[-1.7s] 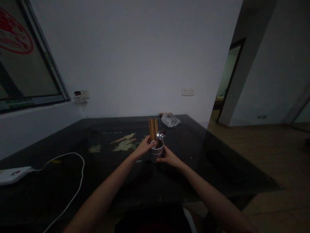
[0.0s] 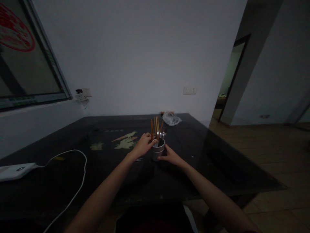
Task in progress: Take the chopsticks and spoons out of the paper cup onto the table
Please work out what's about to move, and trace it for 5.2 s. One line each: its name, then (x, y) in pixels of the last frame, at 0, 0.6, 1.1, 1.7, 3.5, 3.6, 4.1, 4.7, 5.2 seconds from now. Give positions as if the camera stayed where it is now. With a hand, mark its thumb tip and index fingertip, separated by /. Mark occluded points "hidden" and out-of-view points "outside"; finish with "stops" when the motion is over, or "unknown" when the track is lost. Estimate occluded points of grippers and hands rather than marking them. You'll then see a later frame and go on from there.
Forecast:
white spoon and chopstick pair: (154, 138) (126, 125) (116, 143) (115, 145) hidden (115, 147) (114, 150) (115, 149) (117, 149)
left hand: (156, 141)/(156, 142) (123, 118)/(127, 123) (118, 140)/(117, 142) (116, 142)/(117, 142) unknown

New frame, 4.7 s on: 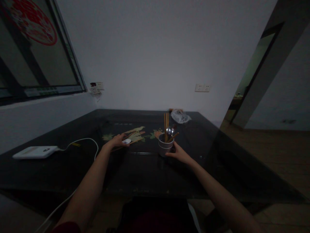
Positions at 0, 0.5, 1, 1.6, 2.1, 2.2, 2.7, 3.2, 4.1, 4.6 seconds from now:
bunch of chopsticks and metal spoons: (169, 131) (169, 131) (169, 131) (169, 130) (169, 130) (169, 130) (167, 130) (163, 130) (136, 111) (126, 127)

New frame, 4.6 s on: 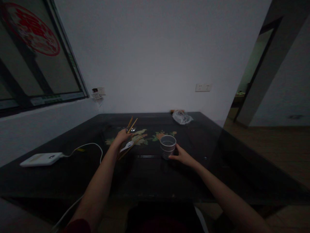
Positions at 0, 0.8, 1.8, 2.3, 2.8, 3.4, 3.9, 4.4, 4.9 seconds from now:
bunch of chopsticks and metal spoons: (128, 131) (127, 139) (124, 143) (124, 143) (124, 146) stops
left hand: (132, 135)/(131, 133) (131, 140)/(128, 140) (125, 143)/(123, 141) (125, 143)/(123, 141) (126, 145)/(125, 144) (126, 143)/(124, 142) (126, 141)/(124, 141) (155, 140)/(156, 134) (169, 159)/(166, 141)

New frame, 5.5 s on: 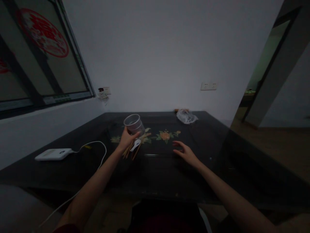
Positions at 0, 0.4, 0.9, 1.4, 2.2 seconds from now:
paper cup: (134, 126) (114, 133) (115, 135) stops
left hand: (140, 133)/(134, 125) (120, 136)/(111, 133) (122, 139)/(112, 135) (119, 134)/(106, 130) (164, 150)/(161, 155)
right hand: (174, 151)/(173, 143) (174, 151)/(173, 148) (174, 152)/(173, 151) stops

